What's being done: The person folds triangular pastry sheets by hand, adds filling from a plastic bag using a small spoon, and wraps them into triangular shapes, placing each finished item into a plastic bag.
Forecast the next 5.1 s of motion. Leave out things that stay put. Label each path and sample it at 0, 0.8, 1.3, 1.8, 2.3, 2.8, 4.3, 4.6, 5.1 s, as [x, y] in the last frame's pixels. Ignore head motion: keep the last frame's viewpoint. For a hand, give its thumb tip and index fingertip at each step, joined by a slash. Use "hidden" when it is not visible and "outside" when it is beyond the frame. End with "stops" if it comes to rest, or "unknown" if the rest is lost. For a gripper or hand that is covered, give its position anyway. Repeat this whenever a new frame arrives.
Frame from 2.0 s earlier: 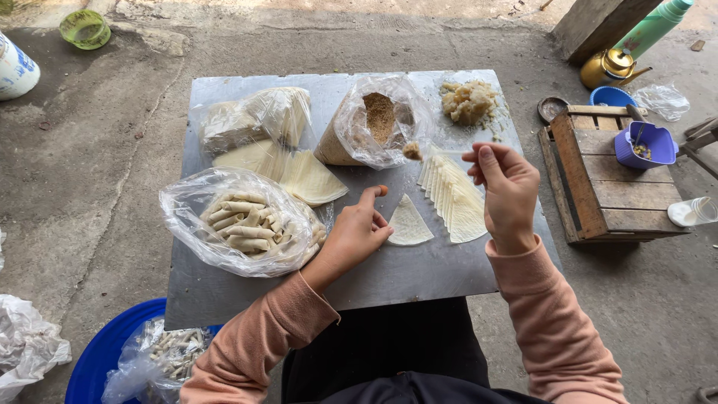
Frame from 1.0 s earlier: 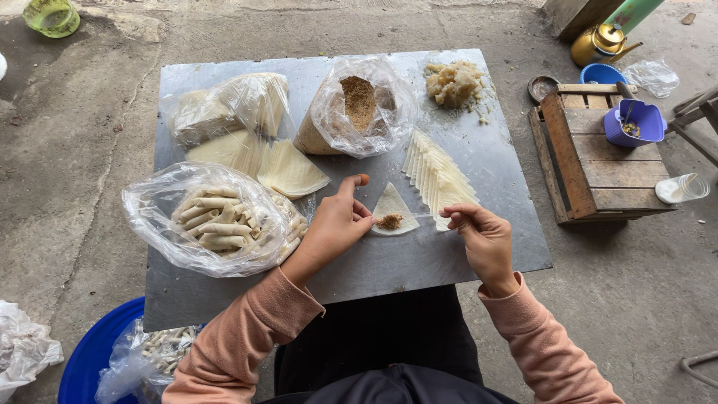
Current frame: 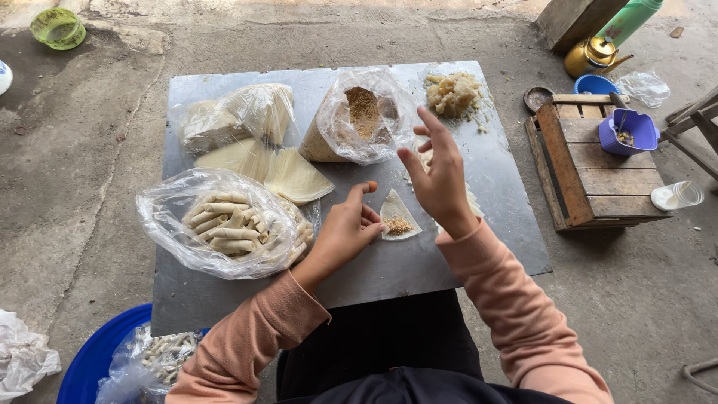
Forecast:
left hand: [382, 226]/[373, 186] [386, 221]/[375, 182] [384, 220]/[375, 181] [385, 240]/[396, 204] [389, 233]/[392, 201] [387, 227]/[381, 199] [388, 214]/[383, 198] [388, 217]/[390, 198] [391, 211]/[392, 195]
right hand: [402, 151]/[417, 118] [412, 219]/[407, 214] [397, 224]/[394, 220] [400, 230]/[392, 224] [392, 238]/[392, 230] [390, 228]/[399, 221] [399, 214]/[405, 212] [400, 225]/[403, 215] [405, 213]/[401, 207]

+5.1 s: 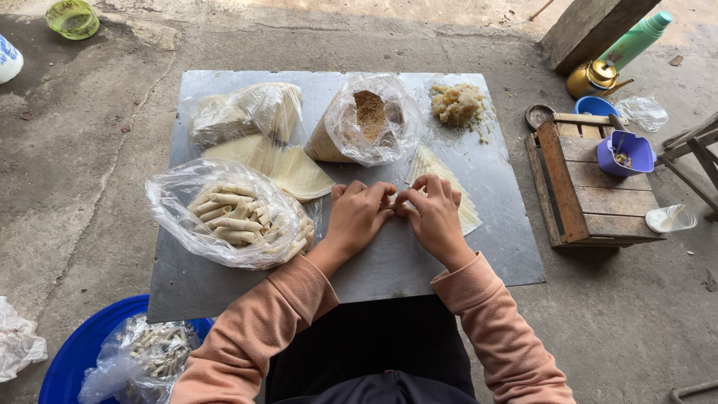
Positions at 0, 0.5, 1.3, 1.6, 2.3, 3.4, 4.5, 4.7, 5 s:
small clear plastic spoon: hidden hidden hidden hidden hidden [370, 122] [377, 119] [386, 117] [417, 154]
triangular pastry sheet: [392, 203] [384, 188] [392, 198] [224, 234] hidden hidden hidden hidden hidden
triangular pastry sheet: hidden hidden hidden hidden [464, 213] [393, 224] stops
left hand: [389, 206]/[391, 190] [384, 192]/[385, 170] [393, 205]/[386, 172] [236, 235]/[190, 219] [443, 220]/[455, 198] [389, 239]/[363, 206] [380, 233]/[358, 204] [375, 234]/[359, 205] [374, 235]/[358, 205]
right hand: [403, 208]/[400, 203] [399, 187]/[392, 185] [443, 190]/[429, 162] [445, 175]/[440, 159] [471, 216]/[469, 214] [372, 128]/[375, 117] [400, 115]/[393, 111] [420, 114]/[411, 110] [462, 151]/[448, 147]

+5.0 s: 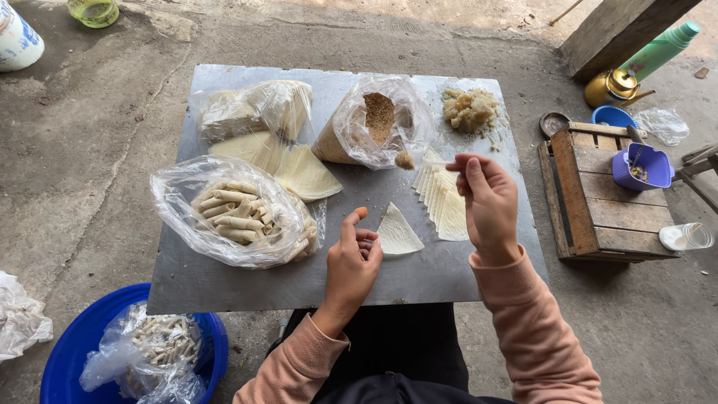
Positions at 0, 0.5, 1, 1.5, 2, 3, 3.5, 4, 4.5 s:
small clear plastic spoon: [426, 163] [409, 232] [417, 240] [425, 142] hidden hidden hidden hidden hidden
left hand: [378, 242]/[363, 211] [379, 243]/[359, 212] [380, 243]/[360, 212] [382, 244]/[368, 213] [391, 248]/[383, 214] [391, 251]/[390, 218] [391, 243]/[391, 212] [386, 237]/[392, 215] [389, 235]/[374, 205]
right hand: [473, 163]/[459, 158] [442, 232]/[432, 225] [455, 244]/[446, 238] [464, 151]/[455, 141] [422, 225]/[423, 211] [401, 246]/[394, 238] [397, 239]/[397, 236] [397, 238]/[396, 236] [386, 240]/[399, 236]

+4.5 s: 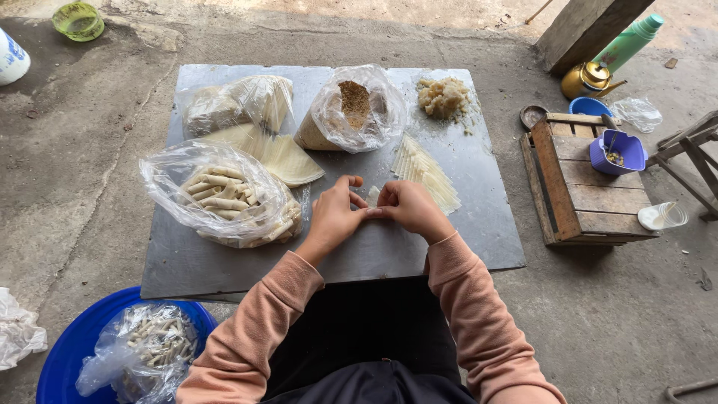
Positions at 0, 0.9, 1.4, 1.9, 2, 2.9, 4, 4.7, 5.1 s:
triangular pastry sheet: [372, 203] [373, 198] [370, 198] [373, 193] [372, 192] [366, 170] [226, 183] hidden hidden
triangular pastry sheet: hidden hidden hidden hidden hidden hidden hidden [439, 190] [436, 175]
left hand: [374, 209]/[359, 182] [371, 202]/[373, 181] [368, 198]/[362, 176] [367, 193]/[373, 180] [369, 192]/[370, 175] [368, 175]/[363, 155] [251, 222]/[252, 181] [409, 213]/[430, 190] [410, 210]/[419, 186]
right hand: [372, 214]/[385, 210] [380, 203]/[380, 199] [376, 197]/[380, 194] [379, 197]/[380, 195] [378, 197]/[383, 193] [403, 155]/[401, 149] [318, 289]/[310, 255] [456, 183]/[454, 181] [449, 146]/[448, 142]

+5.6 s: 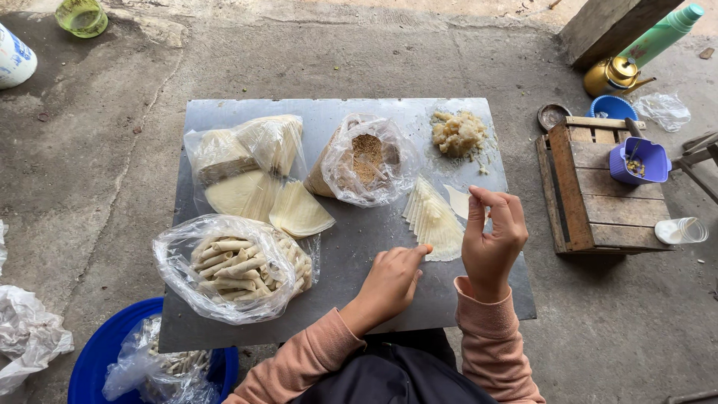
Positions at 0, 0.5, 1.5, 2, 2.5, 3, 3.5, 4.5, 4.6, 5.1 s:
small clear plastic spoon: hidden hidden [368, 148] [376, 161] [403, 174] [411, 260] [408, 270] hidden hidden hidden
triangular pastry sheet: [460, 203] [383, 254] [391, 261] stops
left hand: [417, 272]/[426, 247] [366, 253]/[364, 238] [378, 264]/[369, 241] [380, 267]/[367, 240] [376, 269]/[364, 242] [372, 270]/[362, 244] [373, 271]/[363, 245] [379, 274]/[370, 245] [381, 274]/[371, 245] [386, 273]/[371, 243]
right hand: [472, 195]/[471, 190] [379, 264]/[374, 245] [377, 147]/[371, 139] [392, 164]/[389, 159] [440, 179]/[431, 172] [442, 260]/[434, 253] [437, 273]/[430, 269] [416, 204]/[435, 188] [425, 225]/[426, 224] [407, 276]/[411, 272]

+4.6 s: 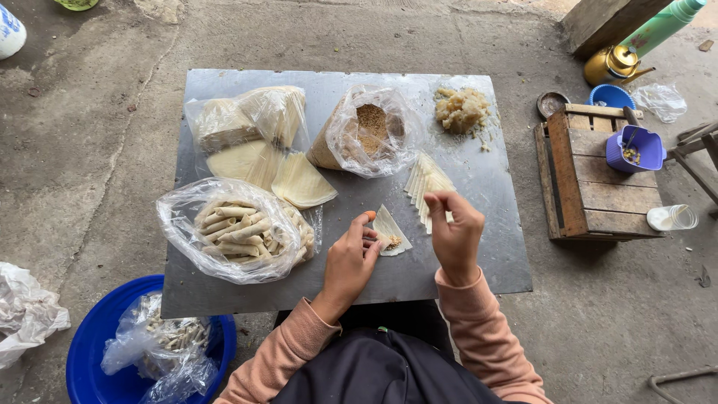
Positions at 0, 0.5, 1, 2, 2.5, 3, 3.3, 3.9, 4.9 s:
triangular pastry sheet: [389, 235] [386, 233] [386, 232] [383, 227] [382, 222] [385, 226] [383, 222] stops
left hand: [381, 242]/[371, 213] [385, 242]/[371, 212] [383, 242]/[372, 212] [379, 248]/[386, 229] [380, 240]/[376, 219] [380, 240]/[387, 220] [381, 234]/[378, 216] [381, 232]/[378, 215] [378, 226]/[380, 211]
right hand: [426, 193]/[427, 192] [406, 244]/[410, 241] [394, 247]/[397, 238] [390, 257]/[385, 245] [389, 238]/[386, 234] [392, 246]/[394, 241] [388, 233]/[393, 232] [390, 231]/[393, 229] [388, 223]/[389, 221]

